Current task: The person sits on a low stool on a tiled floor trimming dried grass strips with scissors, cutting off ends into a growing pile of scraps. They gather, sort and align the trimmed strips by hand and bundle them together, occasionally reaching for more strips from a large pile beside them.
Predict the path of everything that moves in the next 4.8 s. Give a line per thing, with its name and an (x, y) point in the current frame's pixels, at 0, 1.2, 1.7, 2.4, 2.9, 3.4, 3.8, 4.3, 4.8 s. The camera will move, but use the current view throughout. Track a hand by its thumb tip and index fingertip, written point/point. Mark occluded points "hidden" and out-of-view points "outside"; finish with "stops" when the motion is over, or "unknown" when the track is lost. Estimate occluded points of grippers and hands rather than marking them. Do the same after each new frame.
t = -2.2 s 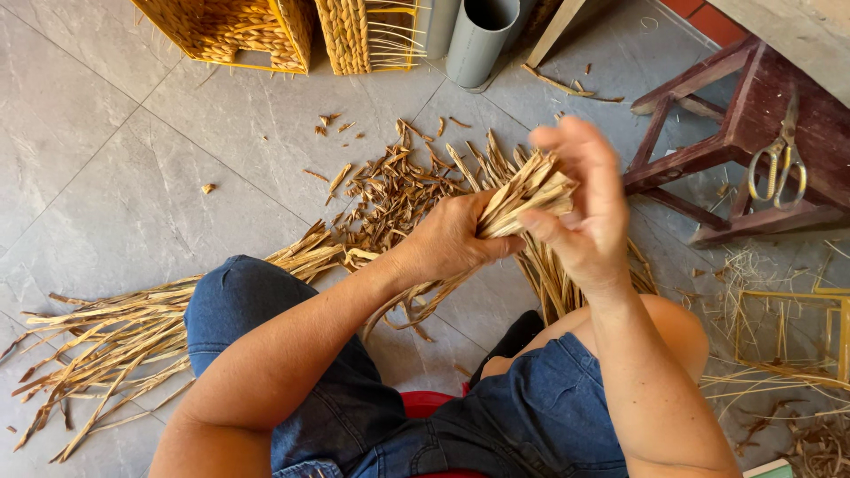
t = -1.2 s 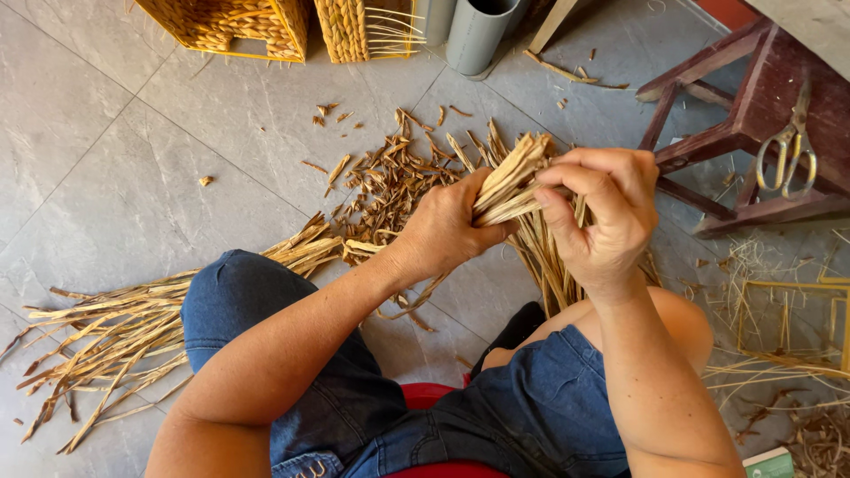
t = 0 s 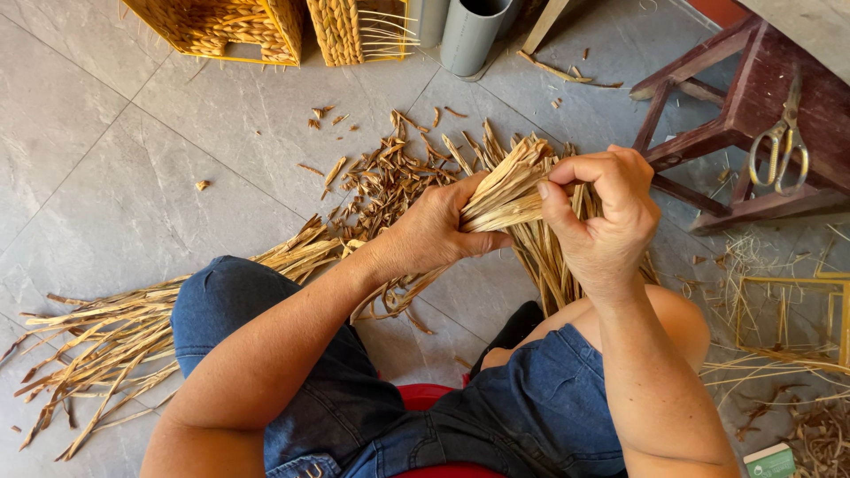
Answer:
bundle of dried grass strips: (489, 210) (194, 204) (34, 296) (215, 290) (217, 289) (214, 286) (216, 285) (206, 291) hidden
left hand: (509, 244)/(515, 188) outside/(13, 106) (208, 222)/(194, 206) (311, 278)/(294, 237) (307, 257)/(301, 236) (324, 281)/(304, 226) (324, 278)/(304, 228) (308, 264)/(296, 226) (317, 261)/(284, 203)

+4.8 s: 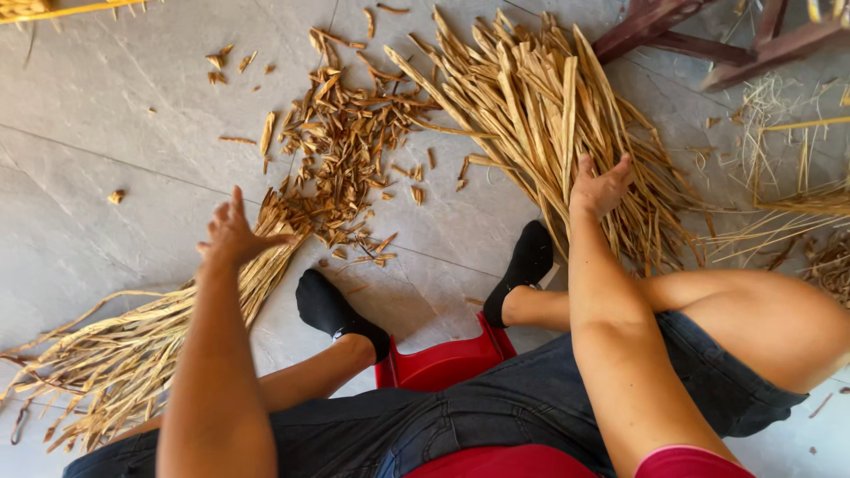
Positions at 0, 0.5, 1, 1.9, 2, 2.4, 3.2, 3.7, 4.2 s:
bundle of dried grass strips: hidden (615, 158) (633, 118) (482, 95) (461, 95) (496, 195) (495, 200) (499, 212) (502, 206)
left hand: (294, 243)/(231, 187) (327, 211)/(305, 139) (396, 140)/(383, 73) (546, 95)/outside (530, 126)/(534, 16) (533, 259)/(566, 192) (515, 259)/(528, 240) (523, 269)/(530, 242) (545, 235)/(527, 198)
right hand: (580, 147)/(639, 140) (570, 134)/(632, 111) (610, 130)/(630, 125) (483, 228)/(506, 154) (508, 217)/(507, 164) (603, 160)/(633, 115) (665, 177)/(634, 44) outside (565, 203)/(595, 162)

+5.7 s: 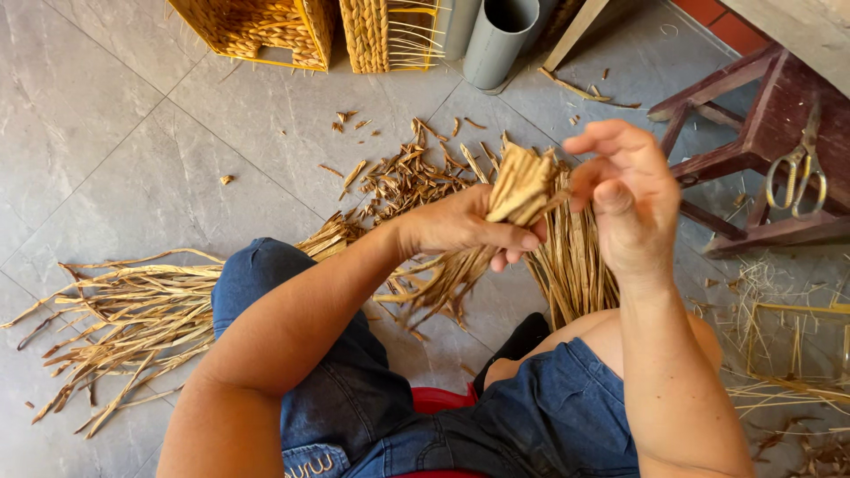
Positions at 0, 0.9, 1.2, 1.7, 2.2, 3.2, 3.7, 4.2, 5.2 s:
bundle of dried grass strips: (494, 226) (482, 225) (484, 228) (487, 229) (493, 223) (238, 265) (161, 277) (222, 278) hidden
left hand: (531, 244)/(538, 242) (510, 211)/(528, 223) (518, 223)/(524, 235) (516, 241)/(529, 243) (528, 245)/(518, 218) unknown
right hand: (613, 195)/(599, 137) (584, 174)/(592, 157) (537, 215)/(540, 195) (561, 189)/(573, 184) (520, 206)/(537, 184) (659, 176)/(649, 168) unknown

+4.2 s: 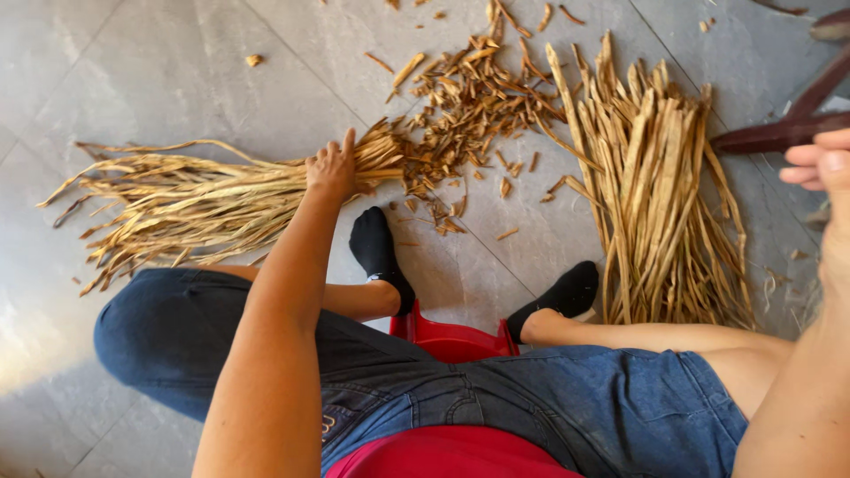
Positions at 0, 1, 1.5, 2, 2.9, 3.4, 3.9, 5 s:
bundle of dried grass strips: hidden (663, 226) (679, 221) outside (675, 145) (658, 186) (641, 215) (636, 194)
left hand: (371, 198)/(346, 131) (391, 143)/(377, 45) (499, 152)/(513, 77) (667, 273)/(666, 216) (702, 212)/(744, 120) (639, 261)/(678, 219) (636, 273)/(695, 230) (644, 256)/(686, 202)
right hand: (830, 157)/(814, 154) (624, 214)/(696, 217) (666, 225)/(681, 225) (839, 211)/outside (754, 184)/(825, 136) outside outside/(799, 115) (807, 195)/outside

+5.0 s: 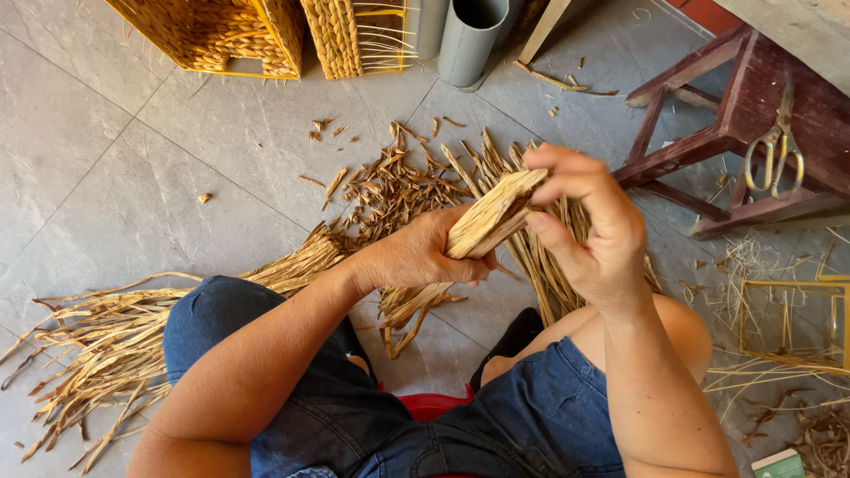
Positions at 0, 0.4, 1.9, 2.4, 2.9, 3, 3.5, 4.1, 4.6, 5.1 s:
bundle of dried grass strips: (467, 236) (469, 242) (279, 196) (130, 284) outside (114, 349) (214, 304) (231, 298) hidden hidden
bundle of dried grass strips: hidden hidden hidden hidden hidden hidden hidden hidden (577, 256) (596, 252)
left hand: (485, 278)/(503, 236) (487, 274)/(507, 222) (17, 105)/(71, 110) unknown
right hand: (526, 212)/(541, 195) (565, 237)/(554, 130) (421, 278)/(418, 260) (480, 271)/(472, 247) (482, 282)/(474, 256) (488, 283)/(480, 257) (510, 285)/(505, 262) (553, 264)/(574, 246) (554, 253)/(595, 239) (577, 245)/(590, 246)

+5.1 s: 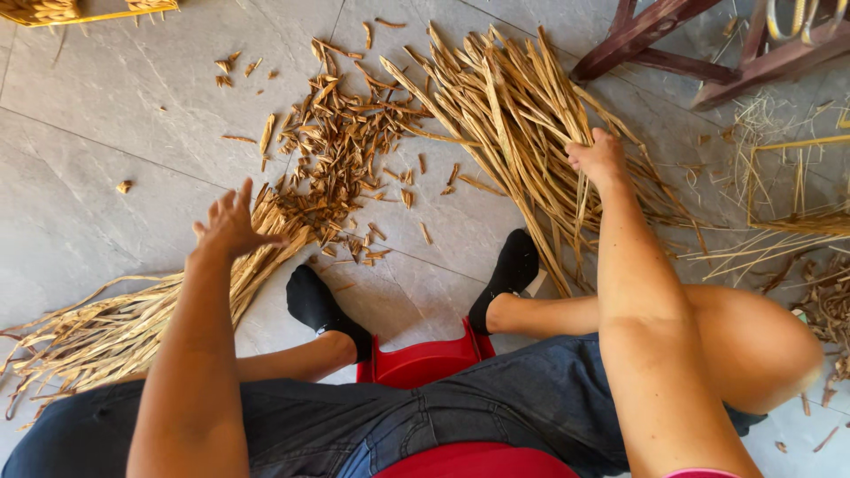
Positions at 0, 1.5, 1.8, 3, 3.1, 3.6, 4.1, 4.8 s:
bundle of dried grass strips: (584, 149) (356, 128) (300, 203) (307, 181) (279, 177) (361, 208) (279, 193) (376, 209)
single dried grass strip: hidden hidden hidden (490, 189) (539, 155) hidden hidden hidden
split dried grass strip: hidden hidden hidden hidden hidden (407, 173) (424, 141) hidden
left hand: (289, 245)/(245, 176) (385, 102)/(361, 71) (346, 263)/(391, 222) (331, 157)/(358, 152) (294, 133)/(317, 128) (408, 208)/(426, 191) (296, 140)/(306, 106) (419, 228)/(411, 158)
right hand: (562, 145)/(577, 142) (402, 260)/(412, 218) (436, 174)/(409, 114) (656, 70)/(636, 41) (749, 11)/outside (440, 146)/(432, 113) (506, 82)/(501, 66) (414, 163)/(413, 143)

